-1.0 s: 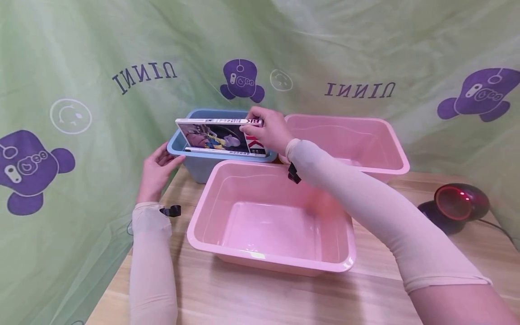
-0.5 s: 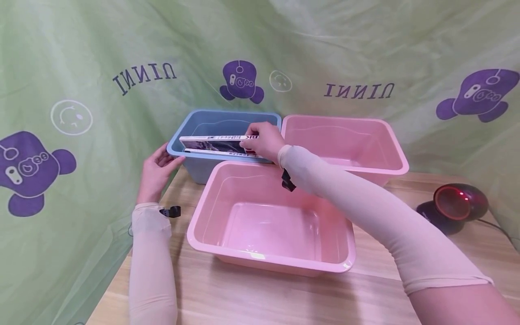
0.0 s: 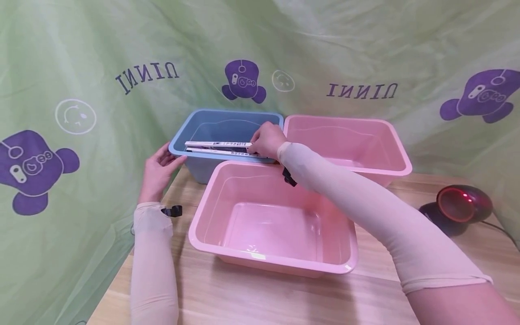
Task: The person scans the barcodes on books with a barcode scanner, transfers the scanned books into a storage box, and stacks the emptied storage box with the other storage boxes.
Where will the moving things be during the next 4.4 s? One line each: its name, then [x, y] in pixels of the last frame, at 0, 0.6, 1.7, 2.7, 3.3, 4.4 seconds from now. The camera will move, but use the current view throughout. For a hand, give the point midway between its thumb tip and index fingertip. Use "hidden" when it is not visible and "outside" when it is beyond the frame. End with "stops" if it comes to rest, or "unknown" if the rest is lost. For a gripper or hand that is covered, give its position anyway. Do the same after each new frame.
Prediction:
pink plastic storage box: [274, 219] [274, 219] [274, 219] [274, 219] [272, 219] [286, 218]
left hand: [178, 148] [178, 148] [189, 142] [206, 219] [206, 229] [206, 224]
right hand: [249, 149] [253, 149] [311, 138] [355, 231] [343, 246] [363, 243]

